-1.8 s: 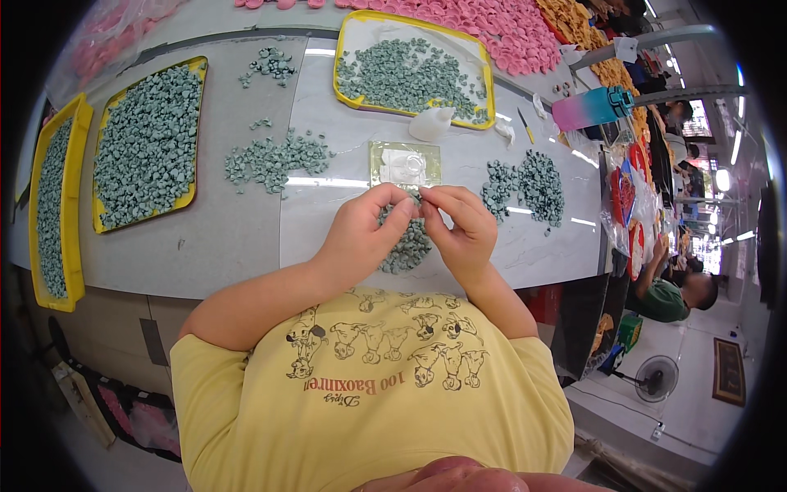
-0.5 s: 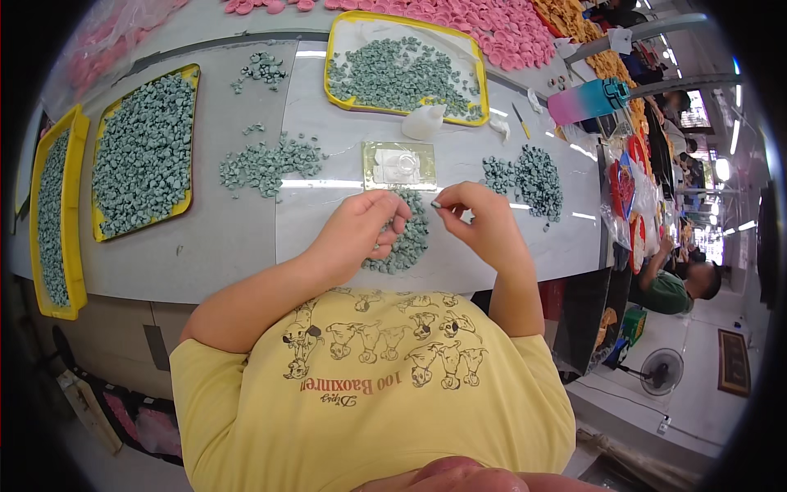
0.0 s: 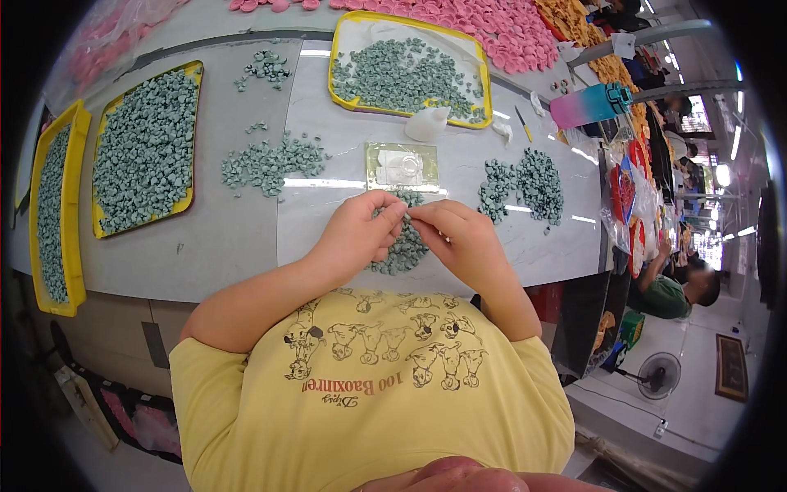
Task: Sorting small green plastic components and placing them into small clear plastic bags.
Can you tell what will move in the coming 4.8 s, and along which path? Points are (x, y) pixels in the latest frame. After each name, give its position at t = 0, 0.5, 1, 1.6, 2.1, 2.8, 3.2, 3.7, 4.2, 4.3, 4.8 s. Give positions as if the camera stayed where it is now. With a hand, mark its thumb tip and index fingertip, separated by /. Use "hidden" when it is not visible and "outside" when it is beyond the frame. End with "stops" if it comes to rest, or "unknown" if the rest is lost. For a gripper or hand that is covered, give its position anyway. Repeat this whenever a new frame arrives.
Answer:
small green plastic piece: (407, 213) (410, 208) (420, 171) (413, 171) (428, 182) (410, 196) (405, 197) (400, 204) (403, 207) (403, 207) hidden
handful of green plastic pieces: (378, 213) (379, 211) (367, 206) (362, 202) (359, 203) (371, 226) (369, 225) (367, 224) (364, 223) (365, 222) hidden
left hand: (402, 206)/(404, 219) (404, 204)/(404, 214) (393, 202)/(407, 202) (387, 195)/(397, 195) (390, 192)/(395, 195) (389, 193)/(387, 213) (391, 190)/(378, 217) (391, 193)/(381, 224) (393, 206)/(394, 223) (394, 207)/(394, 222) (405, 202)/(403, 230)
right hand: (421, 226)/(417, 214) (421, 218)/(417, 207) (433, 191)/(426, 172) (423, 186)/(421, 168) (438, 184)/(434, 187) (415, 212)/(415, 198) (413, 217)/(410, 205) (403, 216)/(407, 209) (404, 218)/(408, 211) (403, 218)/(407, 210) (468, 182)/(462, 172)

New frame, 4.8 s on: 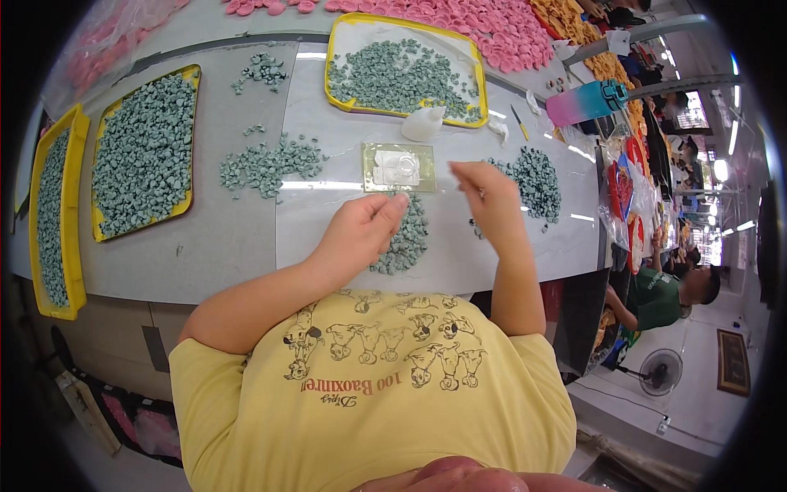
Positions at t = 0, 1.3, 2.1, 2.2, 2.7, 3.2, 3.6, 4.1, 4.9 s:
small green plastic piece: hidden (505, 217) (499, 208) (499, 190) (470, 179) (458, 184) (428, 197) (418, 199) (426, 203)
handful of green plastic pieces: hidden hidden (451, 225) (450, 219) (424, 210) hidden hidden hidden (390, 210)
left hand: (398, 201)/(397, 229) (497, 221)/(500, 233) (480, 220)/(482, 222) (478, 215)/(479, 217) (457, 203)/(455, 200) (425, 184)/(425, 208) (410, 181)/(412, 206) (408, 184)/(408, 206) (418, 191)/(411, 214)
right hand: (462, 180)/(456, 170) (513, 229)/(516, 212) (505, 221)/(511, 208) (504, 213)/(510, 195) (482, 203)/(479, 185) (469, 191)/(463, 188) (435, 208)/(442, 201) (424, 219)/(429, 207) (438, 219)/(437, 208)

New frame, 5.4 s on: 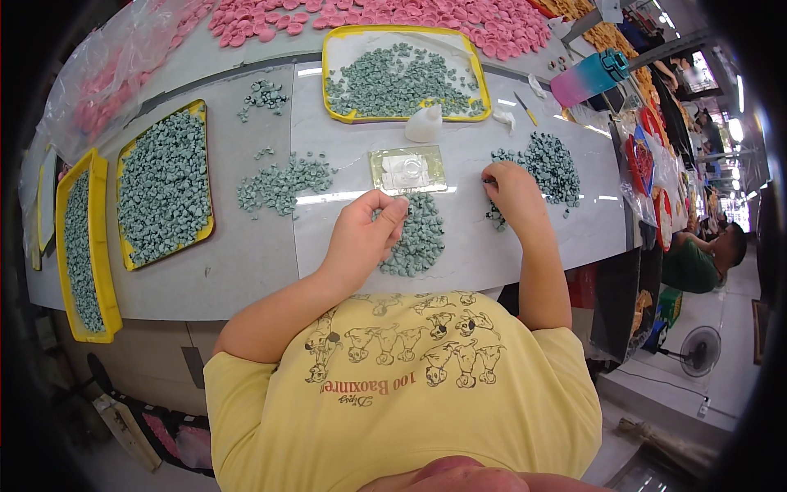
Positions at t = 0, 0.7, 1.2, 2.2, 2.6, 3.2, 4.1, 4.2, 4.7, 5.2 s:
small green plastic piece: hidden (451, 170) (441, 167) (412, 170) (411, 175) (406, 188) (394, 204) hidden hidden hidden
handful of green plastic pieces: (375, 214) (370, 211) (366, 210) (359, 207) (358, 204) hidden hidden hidden (379, 217) (376, 217)
left hand: (404, 201)/(399, 220) (396, 198)/(393, 214) (389, 197)/(390, 212) (383, 194)/(396, 190) (382, 192)/(390, 183) (377, 186)/(381, 206) (381, 190)/(382, 210) (385, 192)/(384, 213) (380, 204)/(393, 200) (389, 196)/(403, 202)
right hand: (492, 186)/(491, 178) (470, 180)/(457, 165) (453, 172)/(448, 163) (428, 188)/(418, 173) (419, 183)/(420, 173) (412, 198)/(415, 188) (403, 218)/(402, 205) (419, 201)/(415, 186) (485, 188)/(483, 178) (459, 185)/(458, 169)

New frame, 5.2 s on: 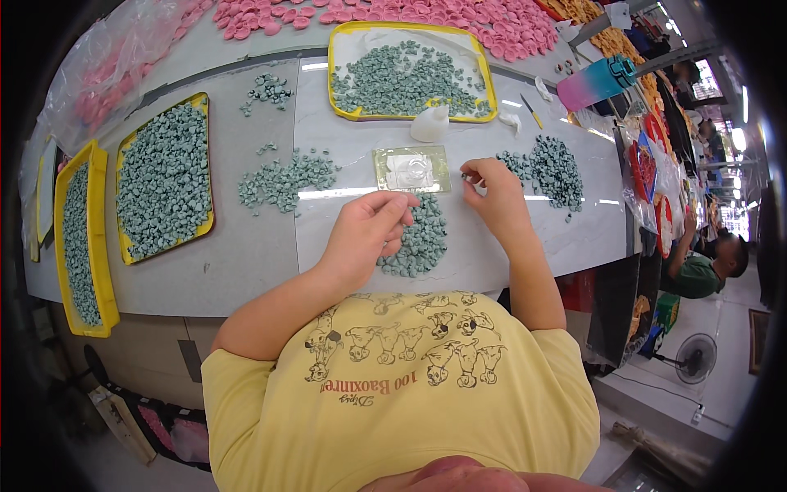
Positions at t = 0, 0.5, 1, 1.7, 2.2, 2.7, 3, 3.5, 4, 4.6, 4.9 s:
small green plastic piece: (465, 176) (447, 185) (424, 196) (415, 173) (409, 190) (402, 200) (403, 204) hidden hidden hidden hidden
small green plastic piece: hidden hidden hidden hidden hidden hidden hidden hidden (483, 164) (411, 211) (424, 185)
handful of green plastic pieces: (386, 218) (383, 218) (376, 214) (366, 208) (367, 209) (367, 210) (367, 211) hidden hidden hidden (378, 220)
left hand: (400, 196)/(414, 203) (414, 207)/(420, 218) (410, 209)/(424, 219) (394, 197)/(399, 202) (386, 188)/(392, 207) (388, 192)/(392, 211) (390, 193)/(392, 213) (393, 200)/(402, 218) (394, 198)/(404, 203) (403, 206)/(410, 218) (404, 213)/(415, 217)
right hand: (469, 186)/(469, 171) (427, 218)/(421, 205) (433, 208)/(433, 198) (427, 188)/(424, 172) (416, 197)/(419, 190) (412, 214)/(411, 205) (412, 219)/(412, 205) (499, 162)/(499, 152) (486, 170)/(485, 157) (421, 215)/(420, 203) (435, 199)/(431, 186)

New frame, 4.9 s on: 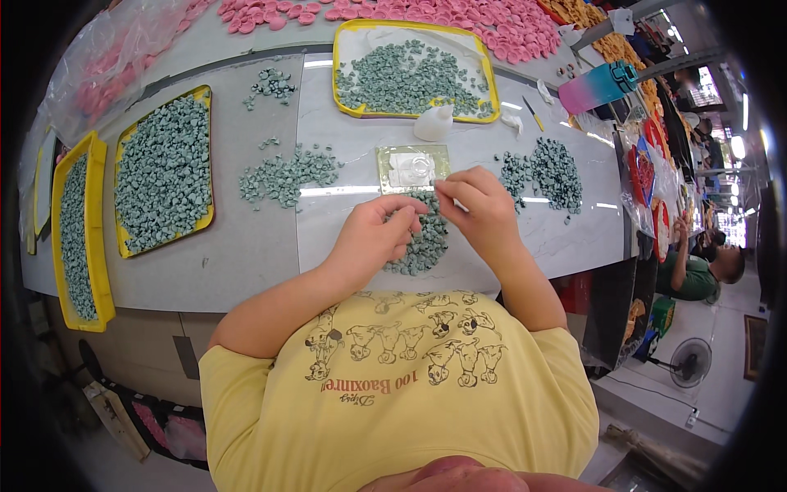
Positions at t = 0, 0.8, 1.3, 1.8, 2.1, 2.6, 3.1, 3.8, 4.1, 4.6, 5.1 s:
small green plastic piece: (434, 183) (432, 171) (432, 180) (407, 199) (408, 203) (402, 203) hidden hidden hidden hidden hidden
small green plastic piece: hidden hidden hidden hidden hidden hidden hidden (469, 189) (417, 209) (423, 201) (433, 179)
handful of green plastic pieces: (387, 216) (379, 207) hidden hidden hidden (368, 211) (383, 220) (383, 210) stops
left hand: (414, 210)/(424, 214) (409, 203)/(412, 199) (395, 189)/(399, 208) (396, 188)/(399, 208) (398, 193)/(394, 213) (393, 191)/(396, 215) (409, 201)/(406, 226) (408, 200)/(419, 199) (411, 202)/(425, 215) (416, 203)/(420, 210) (414, 205)/(421, 206)
right hand: (444, 197)/(441, 184) (439, 183)/(441, 174) (438, 190)/(439, 184) (421, 215)/(419, 203) (417, 217)/(417, 209) (415, 212)/(412, 201) (439, 212)/(434, 200) (476, 196)/(472, 185) (429, 213)/(426, 199) (435, 210)/(434, 198) (444, 198)/(441, 184)

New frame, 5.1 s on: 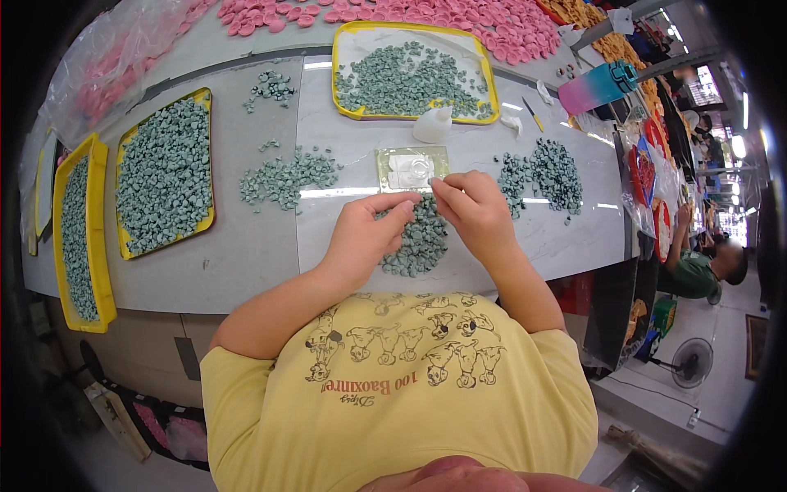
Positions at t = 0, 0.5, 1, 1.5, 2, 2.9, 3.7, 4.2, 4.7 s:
small green plastic piece: (430, 181) (420, 174) (422, 185) (401, 199) (392, 202) hidden hidden hidden hidden
small green plastic piece: hidden hidden hidden hidden hidden hidden (411, 197) (411, 203) (421, 171)
left hand: (412, 207)/(419, 208) (404, 205)/(404, 201) (386, 188)/(389, 203) (379, 183)/(380, 208) (381, 187)/(380, 215) (393, 201)/(402, 206) (403, 198)/(415, 213) (401, 201)/(410, 209) (393, 201)/(399, 196)
right hand: (442, 199)/(438, 186) (435, 193)/(423, 177) (431, 190)/(428, 190) (407, 211)/(408, 204) (401, 223)/(399, 211) (495, 160)/(495, 154) (425, 204)/(420, 189) (423, 210)/(420, 199) (435, 189)/(428, 174)

